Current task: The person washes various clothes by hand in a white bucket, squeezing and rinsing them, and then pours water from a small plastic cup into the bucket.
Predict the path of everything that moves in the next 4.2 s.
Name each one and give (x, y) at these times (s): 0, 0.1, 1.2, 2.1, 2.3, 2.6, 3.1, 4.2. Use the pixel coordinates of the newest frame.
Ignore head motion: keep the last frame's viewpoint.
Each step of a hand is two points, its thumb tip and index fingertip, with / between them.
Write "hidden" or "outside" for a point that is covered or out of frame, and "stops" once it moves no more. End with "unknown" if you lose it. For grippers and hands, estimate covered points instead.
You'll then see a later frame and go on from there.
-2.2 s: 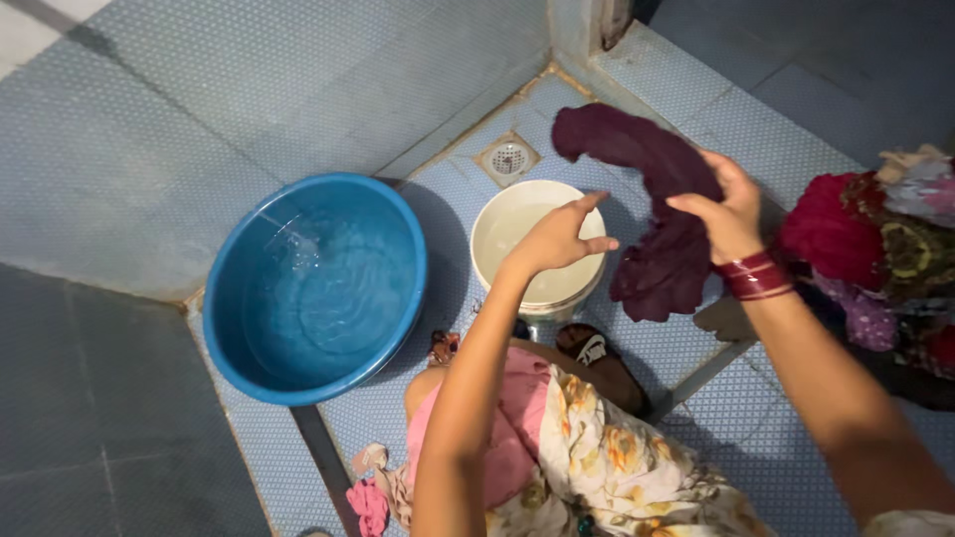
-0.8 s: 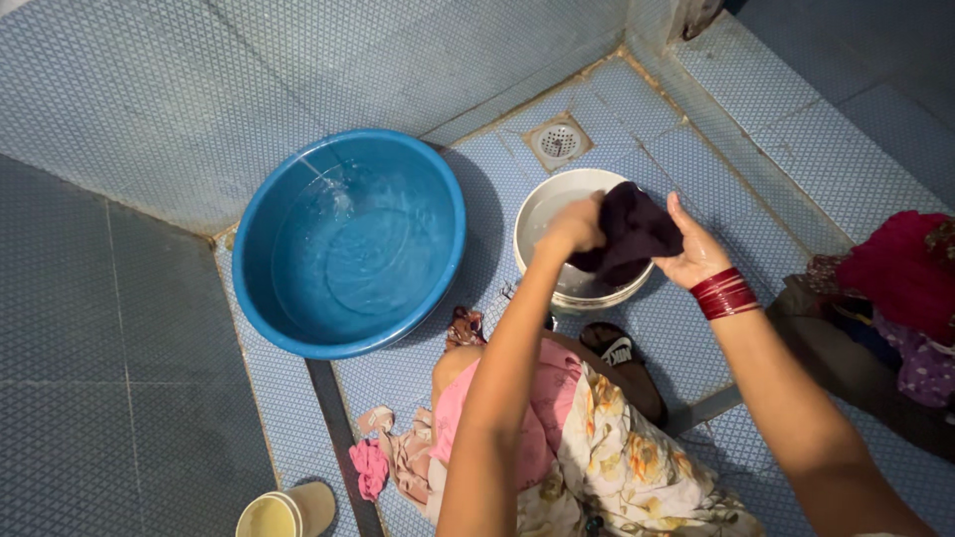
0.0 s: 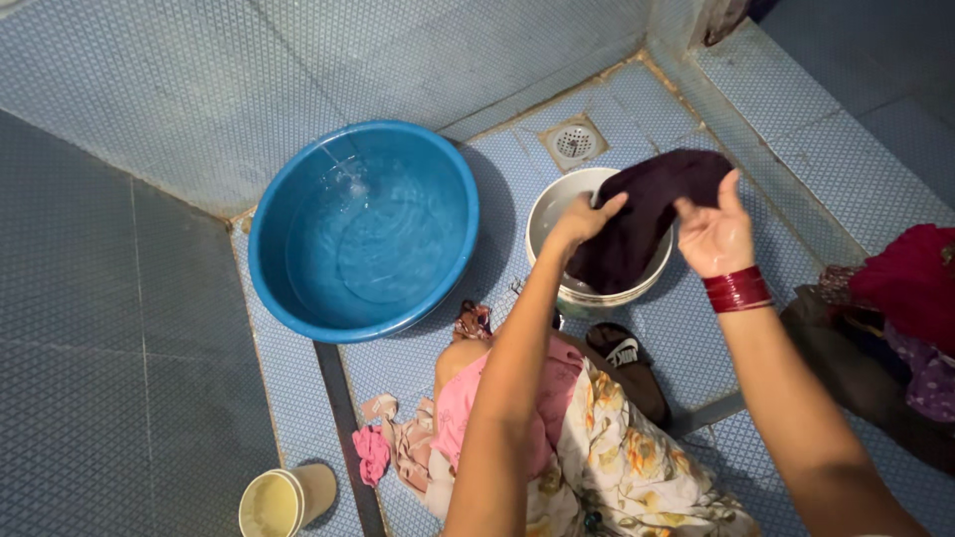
dark maroon garment: (645, 213) (654, 207) (669, 222) (579, 236) (566, 244) (570, 248) (584, 252) (569, 255)
left hand: (627, 197)/(602, 192) (642, 205)/(604, 175) (623, 246)/(621, 185) (614, 237)/(614, 195) (592, 268)/(608, 239) (586, 261)/(599, 231) (581, 240)/(588, 225) (597, 268)/(600, 239)
right hand: (738, 175)/(685, 190) (754, 169)/(700, 175) (789, 185)/(775, 171) (641, 197)/(650, 189) (630, 233)/(655, 205) (639, 245)/(653, 210) (639, 249)/(650, 211) (638, 251)/(649, 217)

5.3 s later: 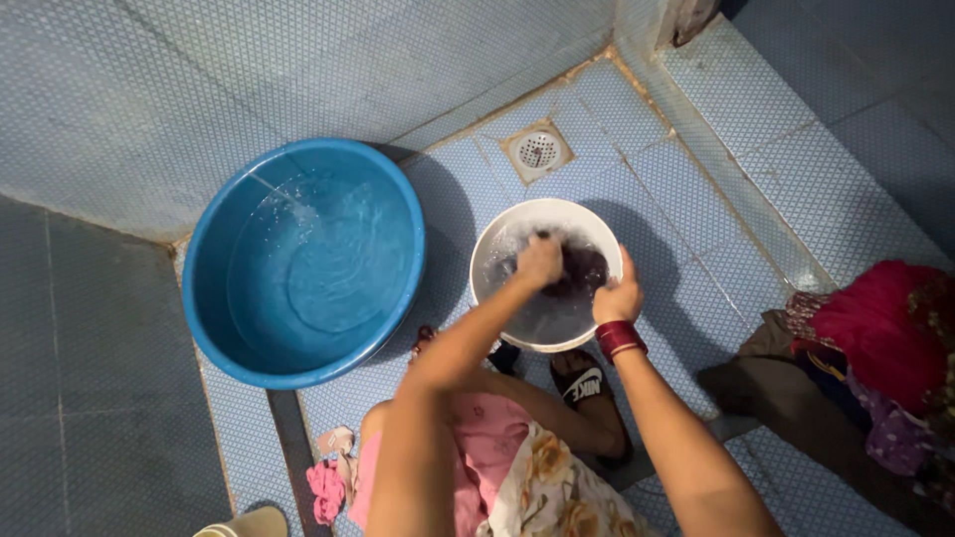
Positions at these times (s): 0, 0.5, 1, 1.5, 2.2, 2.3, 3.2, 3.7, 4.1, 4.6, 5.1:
dark maroon garment: (570, 270) (550, 281) (559, 262) (553, 285) (530, 178) (529, 186) (541, 282) (552, 269) (540, 281) (544, 261) (547, 205)
left hand: (563, 262)/(560, 239) (551, 276)/(553, 267) (572, 263)/(571, 232) (566, 281)/(559, 265) (495, 7)/outside (506, 34)/outside (553, 268)/(552, 257) (585, 273)/(576, 250) (569, 269)/(559, 260) (557, 203)/(549, 172) (529, 178)/(527, 143)
right hand: (614, 280)/(623, 245) (614, 281)/(621, 245) (615, 281)/(623, 246) (613, 280)/(623, 243) (601, 272)/(610, 241) (600, 273)/(612, 240) (608, 272)/(615, 244) (611, 278)/(619, 245) (609, 274)/(616, 244) (597, 267)/(617, 232) (528, 290)/(549, 228)

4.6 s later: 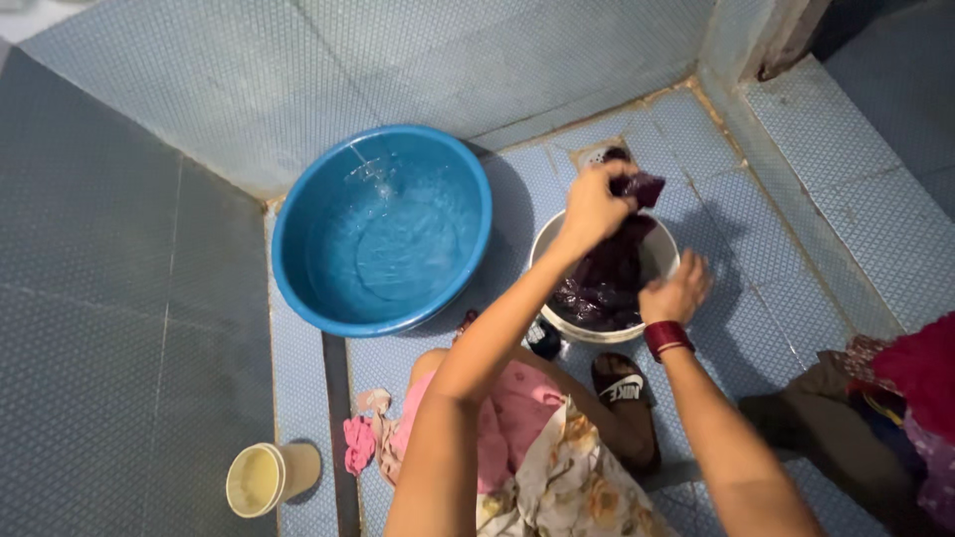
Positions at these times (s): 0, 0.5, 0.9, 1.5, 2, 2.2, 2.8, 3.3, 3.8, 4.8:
dark maroon garment: (612, 257) (626, 204) (579, 233) (650, 219) (589, 251) (587, 263) (603, 267) (622, 233) (598, 275) (631, 242)
left hand: (636, 203)/(634, 173) (628, 159)/(634, 126) (528, 160)/(522, 135) (575, 217)/(565, 212) (564, 203)/(551, 198) (565, 206)/(554, 197) (575, 245)/(560, 222) (581, 241)/(568, 222) (575, 240)/(563, 228) (639, 272)/(613, 176)
right hand: (658, 280)/(685, 248) (584, 291)/(616, 236) (632, 242)/(635, 232) (663, 174)/(664, 141) (593, 276)/(614, 242) (596, 260)/(594, 236) (628, 244)/(627, 205) (642, 186)/(632, 137) (609, 297)/(600, 266) (642, 227)/(642, 168)

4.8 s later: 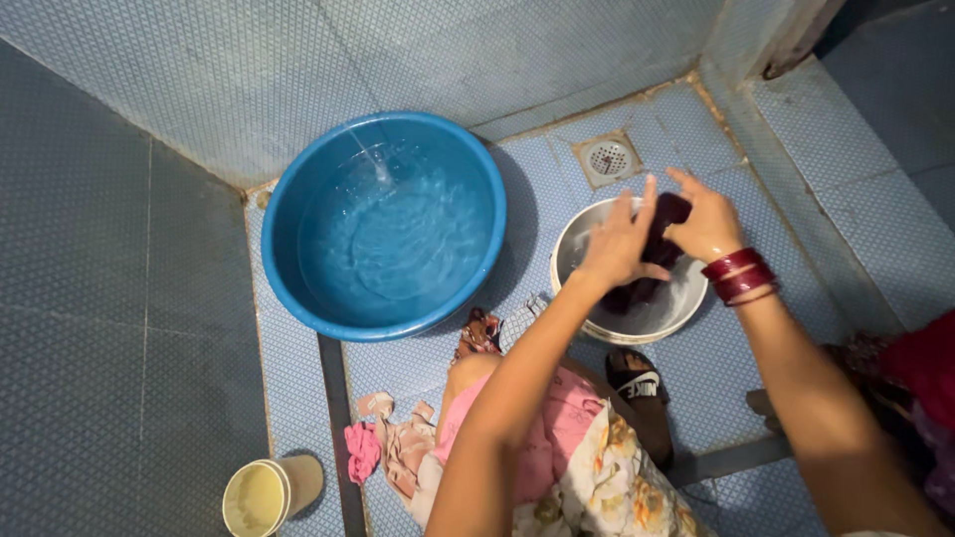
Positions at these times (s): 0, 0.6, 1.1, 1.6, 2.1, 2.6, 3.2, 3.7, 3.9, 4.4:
dark maroon garment: (657, 246) (662, 260) (694, 248) (646, 278) (651, 248) (728, 212) (754, 218) (693, 163) (649, 149) (676, 148)
left hand: (667, 277)/(648, 180) (677, 210)/(640, 162) (633, 214)/(681, 167) (615, 263)/(608, 244) (676, 274)/(672, 276) (703, 287)/(658, 208) (712, 285)/(697, 269) (695, 217)/(687, 204) (668, 199)/(652, 185) (677, 214)/(648, 191)
right hand: (669, 232)/(671, 173) (703, 219)/(644, 212) (721, 240)/(664, 234) (649, 276)/(651, 249) (665, 230)/(667, 224) (685, 199)/(696, 199) (728, 227)/(719, 221) (713, 221)/(660, 218) (721, 228)/(653, 224) (687, 218)/(661, 219)

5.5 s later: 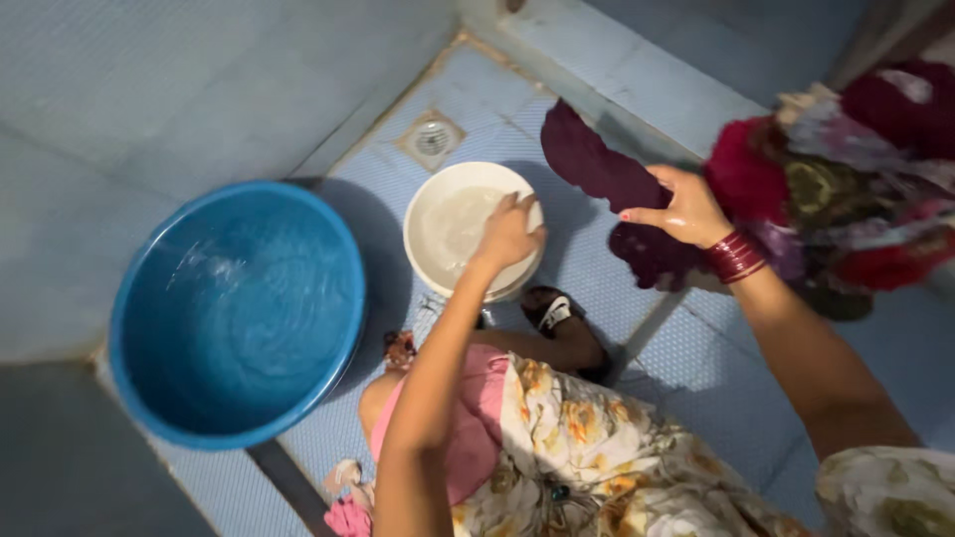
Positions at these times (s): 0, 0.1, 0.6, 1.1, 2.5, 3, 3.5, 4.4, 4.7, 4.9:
dark maroon garment: (624, 194) (681, 209) (730, 280) (721, 300) (667, 253) stops
blue and white checked cloth: (431, 316) (431, 316) (431, 316) (431, 316) (431, 316) (431, 316) (424, 332) (429, 248) (439, 243) (450, 252)
left hand: (544, 230)/(533, 191) (541, 244)/(532, 205) (541, 256)/(536, 219) (539, 258)/(535, 224) (420, 230)/(397, 200) (407, 303)/(402, 298) (436, 339)/(420, 327) (414, 252)/(389, 232) (473, 261)/(446, 237) (478, 278)/(466, 261)
right hand: (624, 216)/(632, 178) (672, 230)/(685, 187) (721, 314)/(733, 276) (696, 322)/(712, 283) (422, 198)/(413, 169) (403, 271)/(391, 253) (439, 243)/(426, 224) (470, 224)/(456, 209) (465, 228)/(452, 208) (455, 225)/(443, 204)

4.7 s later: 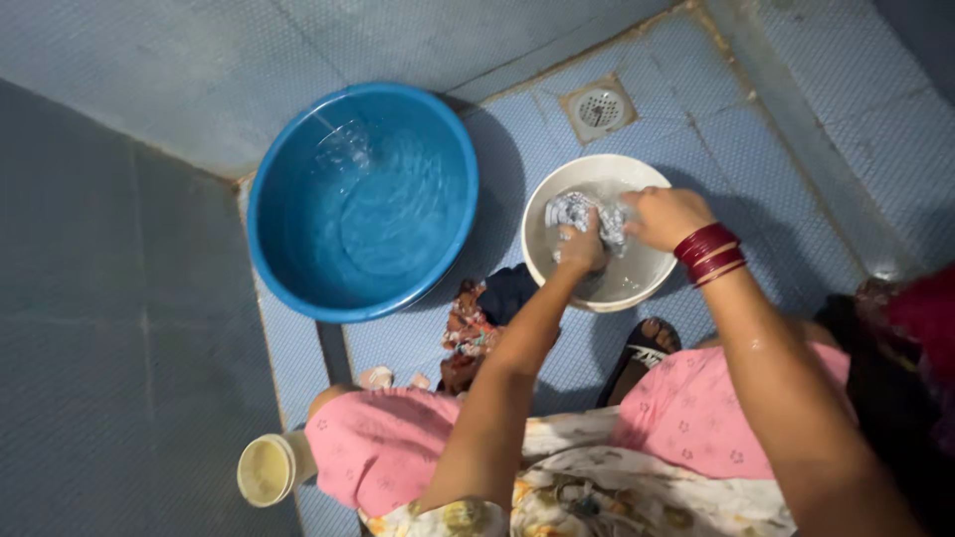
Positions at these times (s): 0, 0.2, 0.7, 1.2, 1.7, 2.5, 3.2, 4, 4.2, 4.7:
blue and white checked cloth: (583, 219) (590, 228) (608, 222) (617, 205) (590, 245) (612, 218) (603, 241) (682, 128) (655, 157) (646, 164)
left hand: (608, 253)/(592, 214) (603, 270)/(598, 245) (601, 208)/(600, 194) (614, 221)/(619, 170) (607, 254)/(607, 248) (626, 247)/(622, 241) (612, 259)/(609, 245) (653, 93)/(650, 72) (657, 112)/(644, 120) (661, 152)/(648, 152)
right hand: (627, 227)/(624, 197) (619, 221)/(616, 190) (631, 232)/(614, 170) (611, 207)/(614, 183) (626, 199)/(634, 170) (634, 200)/(641, 171) (639, 204)/(644, 174) (689, 147)/(638, 174) (671, 125)/(613, 140) (665, 139)/(647, 147)

